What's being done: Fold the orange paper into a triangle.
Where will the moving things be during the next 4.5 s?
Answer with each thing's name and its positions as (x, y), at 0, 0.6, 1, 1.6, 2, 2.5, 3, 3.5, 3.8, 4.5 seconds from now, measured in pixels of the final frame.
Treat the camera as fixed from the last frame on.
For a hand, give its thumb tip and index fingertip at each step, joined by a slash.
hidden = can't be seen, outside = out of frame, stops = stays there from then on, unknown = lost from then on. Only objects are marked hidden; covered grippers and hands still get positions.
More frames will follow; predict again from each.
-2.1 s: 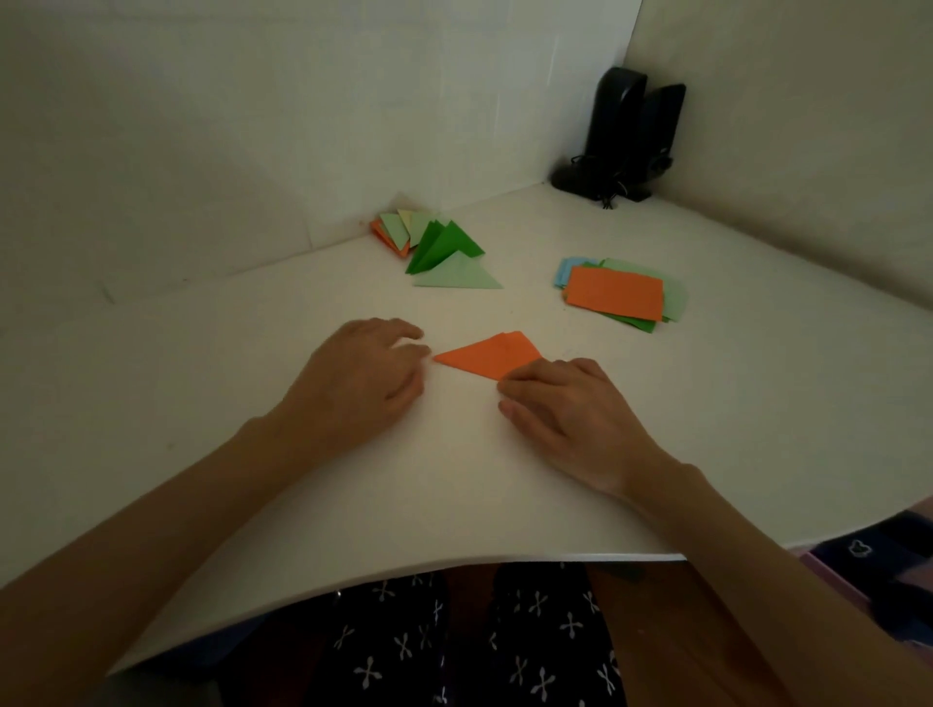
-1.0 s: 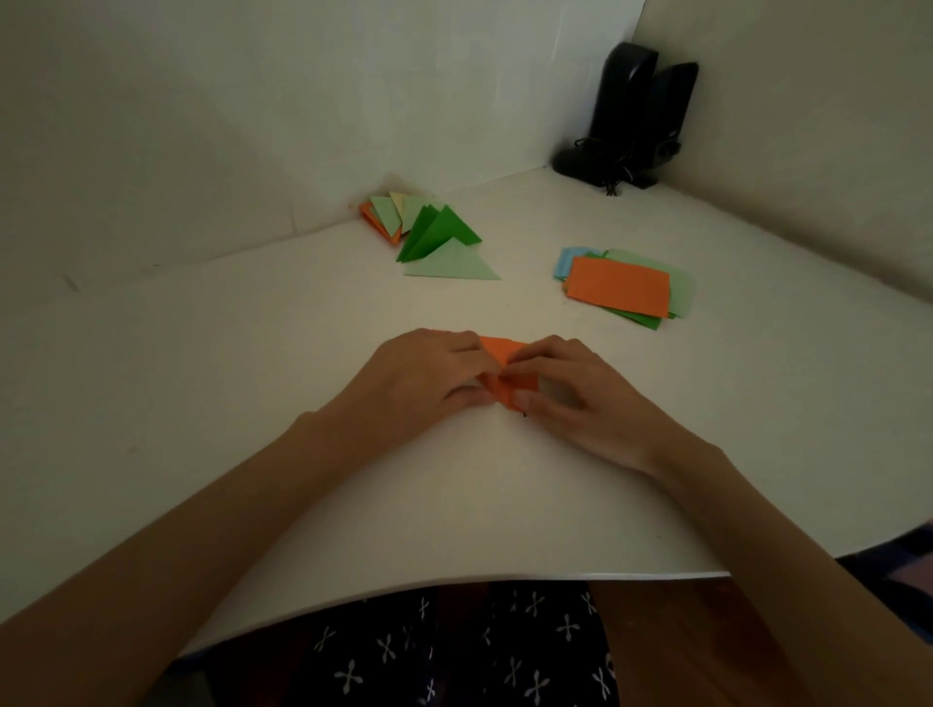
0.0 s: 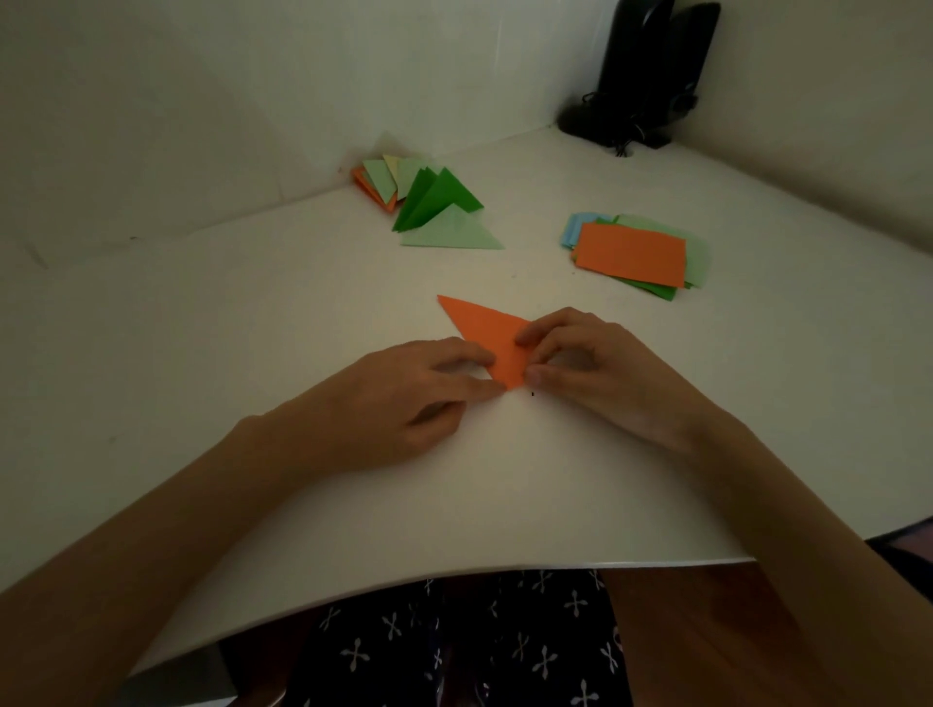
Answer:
left hand: (456, 399)/(494, 391) (460, 401)/(508, 380) (464, 403)/(495, 391) (493, 378)/(479, 378) (477, 364)/(463, 364) (482, 376)/(480, 372) (468, 360)/(457, 365) (458, 379)/(470, 374) (454, 391)/(461, 385) (452, 408)/(455, 377)
right hand: (520, 375)/(525, 378) (514, 366)/(523, 365) (544, 357)/(531, 340) (498, 384)/(489, 372) (502, 349)/(495, 355) (502, 384)/(483, 370) (472, 343)/(495, 355) (473, 343)/(489, 335) (517, 332)/(523, 305) (555, 378)/(514, 361)

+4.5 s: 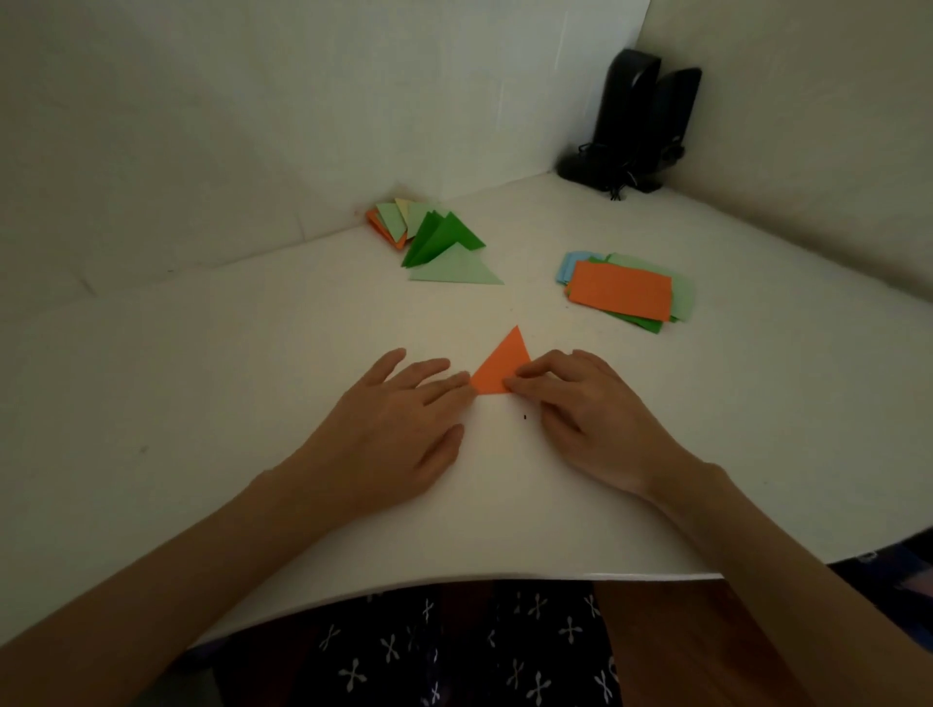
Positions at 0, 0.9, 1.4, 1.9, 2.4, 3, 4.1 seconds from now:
orange paper: (506, 366) (504, 364) (525, 350) (520, 333) (489, 303) (486, 315) (479, 314)
left hand: (450, 427)/(455, 401) (466, 382)/(465, 372) (492, 390)/(493, 380) (479, 359)/(460, 338) (460, 341)/(445, 324) (480, 348)/(480, 342) (464, 345)/(474, 365)
right hand: (546, 403)/(509, 387) (561, 379)/(502, 330) (542, 323)/(537, 327) (546, 305)/(535, 304) (514, 339)/(516, 351) (507, 343)/(507, 356) (514, 340)/(507, 368)

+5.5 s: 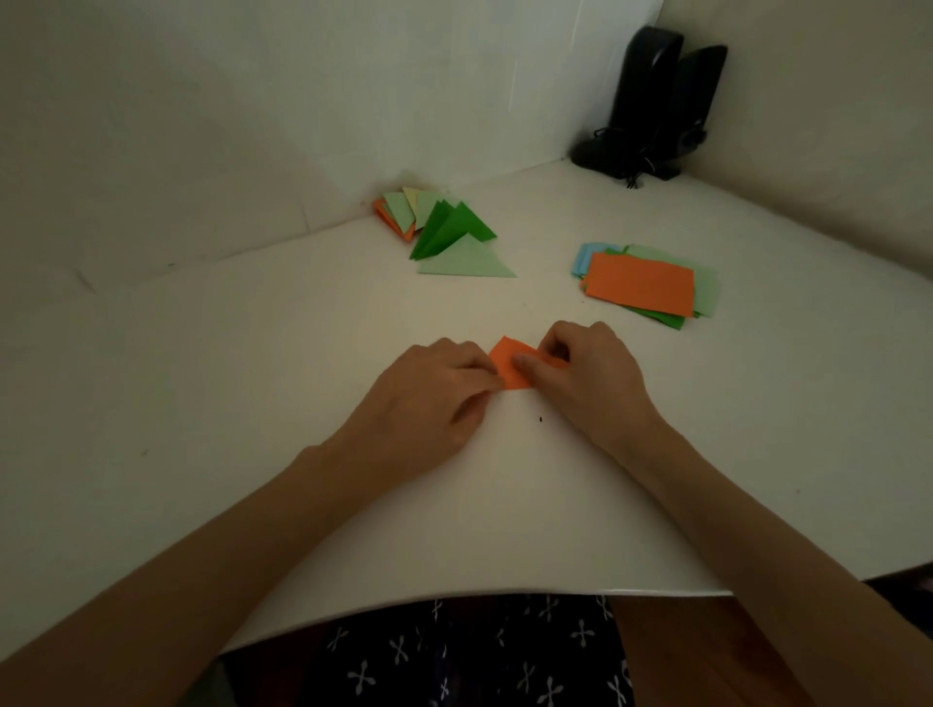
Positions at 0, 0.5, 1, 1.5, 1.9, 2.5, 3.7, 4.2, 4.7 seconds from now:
orange paper: (516, 364) (521, 367) (508, 370) (511, 367) (456, 259) (447, 257) stops
orange paper: (640, 284) (640, 284) (640, 284) (640, 284) (630, 285) (525, 351) (493, 344) (490, 335) (501, 340)
left hand: (481, 395)/(495, 391) (477, 415)/(483, 399) (453, 409)/(441, 398) (480, 424)/(464, 405) (453, 296)/(430, 293) (418, 340)/(449, 325) (471, 344)/(474, 311) (468, 332)/(470, 308) (468, 336)/(475, 303)
right hand: (516, 348)/(542, 356) (586, 363)/(587, 327) (527, 384)/(528, 386) (500, 309)/(538, 291) (618, 301)/(638, 287) (498, 395)/(513, 349) (486, 318)/(518, 293) (505, 322)/(523, 285) (494, 319)/(519, 290)

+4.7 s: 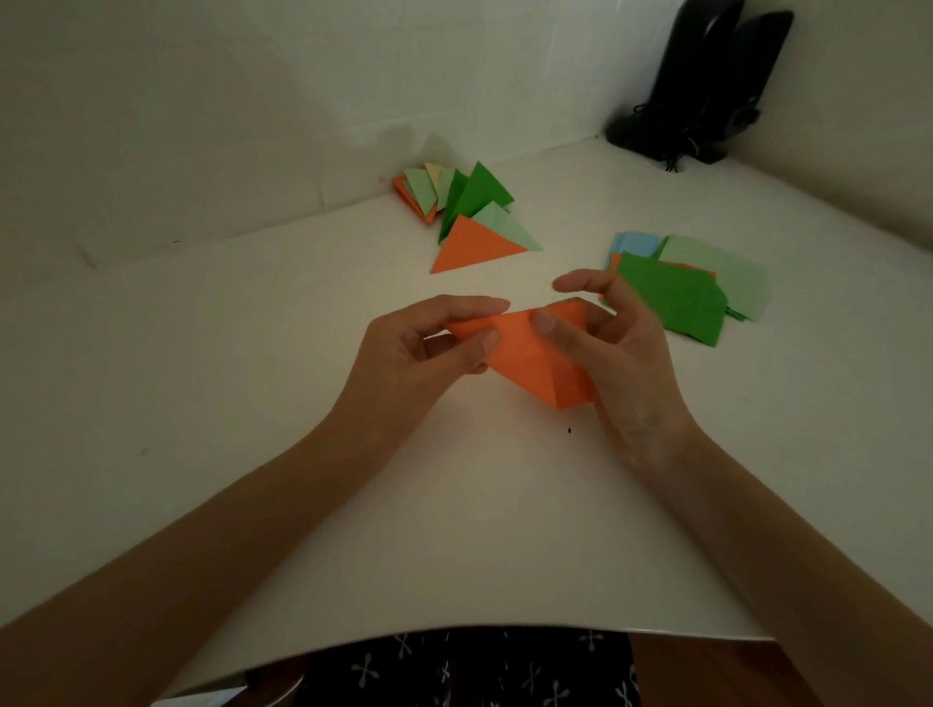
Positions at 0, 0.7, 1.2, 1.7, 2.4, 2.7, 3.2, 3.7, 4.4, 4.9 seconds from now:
orange paper: (538, 351) (534, 373) (557, 358) (513, 355) (519, 359) (521, 355) (514, 352) stops
left hand: (496, 339)/(507, 303) (489, 338)/(490, 311) (424, 282)/(429, 285) (477, 342)/(466, 361) (463, 368)/(464, 373) (504, 381)/(483, 376) (479, 362)/(478, 363) (478, 388)/(499, 390) (479, 397)/(511, 395) (519, 416)/(508, 398)
right hand: (527, 322)/(556, 289) (510, 343)/(519, 337) (533, 321)/(546, 327) (561, 307)/(574, 284) (563, 346)/(558, 314) (530, 371)/(522, 353) (555, 375)/(545, 369) (545, 380)/(537, 376) (516, 368)/(531, 365) (543, 386)/(525, 367)

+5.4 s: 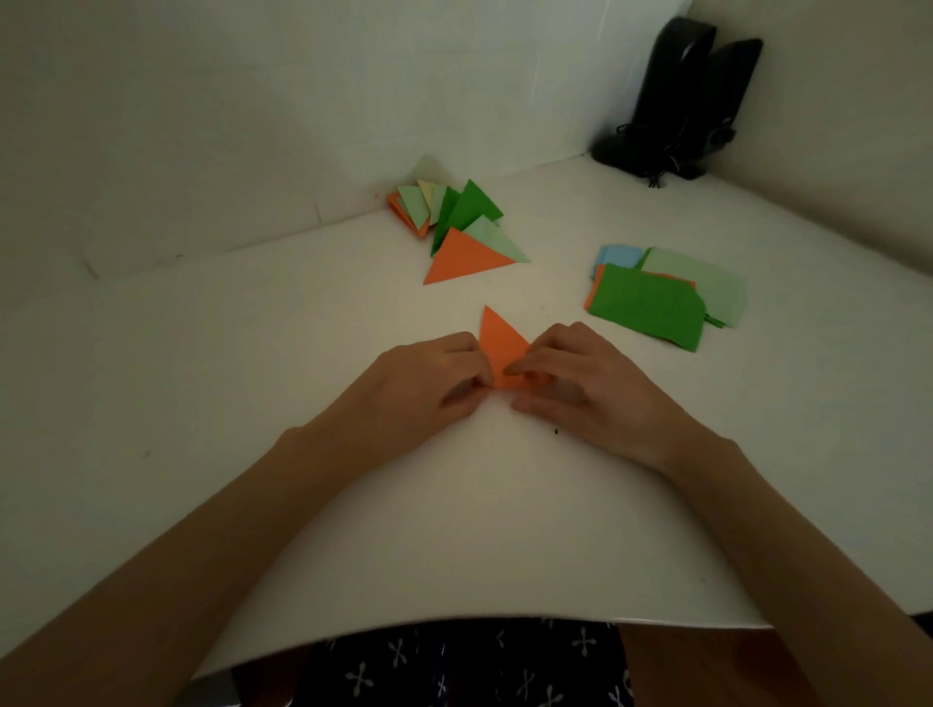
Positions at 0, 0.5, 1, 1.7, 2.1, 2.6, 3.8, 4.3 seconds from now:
orange paper: (506, 353) (517, 364) (520, 365) (525, 367) (527, 365) (540, 349) (531, 348) (524, 364)
left hand: (487, 388)/(488, 388) (487, 371)/(468, 372) (482, 370)/(490, 367) (490, 382)/(494, 368) (480, 372)/(496, 369) (500, 370)/(488, 340) (496, 351)/(499, 339) (490, 392)/(491, 392)
right hand: (512, 394)/(505, 371) (513, 357)/(541, 375) (546, 350)/(546, 334) (575, 356)/(536, 309) (554, 335)/(553, 355) (554, 328)/(551, 316) (544, 338)/(571, 333) (521, 356)/(542, 349)

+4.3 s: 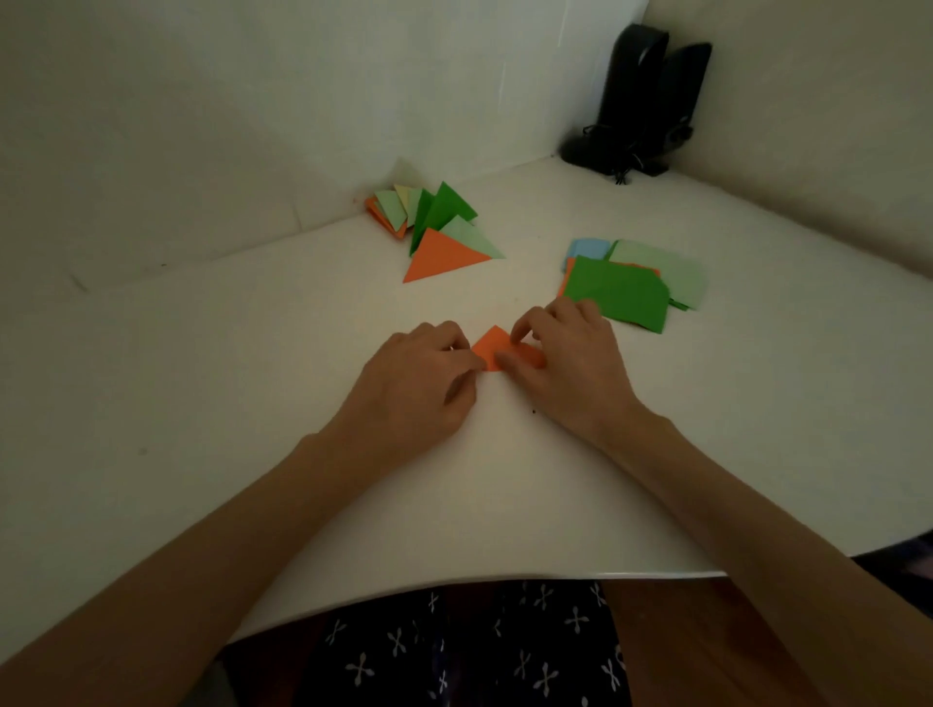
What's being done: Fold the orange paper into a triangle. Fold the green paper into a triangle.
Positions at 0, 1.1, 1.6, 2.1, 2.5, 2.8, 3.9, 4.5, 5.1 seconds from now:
orange paper: (500, 350) (488, 348) (450, 256) (440, 249) stops
green paper: (618, 292) (618, 292) (612, 293) (497, 284) (485, 293) (480, 303) (481, 286) (494, 287) (500, 291)
left hand: (469, 377)/(472, 379) (459, 398)/(446, 383) (450, 296)/(418, 292) (468, 278)/(491, 295) (463, 322)/(467, 272) (484, 329)/(477, 282) (458, 308)/(452, 287) (457, 320)/(454, 298) (465, 316)/(465, 282)
right hand: (498, 344)/(518, 337) (460, 338)/(510, 327) (584, 304)/(607, 285) (521, 285)/(518, 282) (483, 322)/(487, 331) (506, 298)/(507, 320) (509, 311)/(507, 282) (510, 321)/(514, 315) (518, 312)/(531, 313)

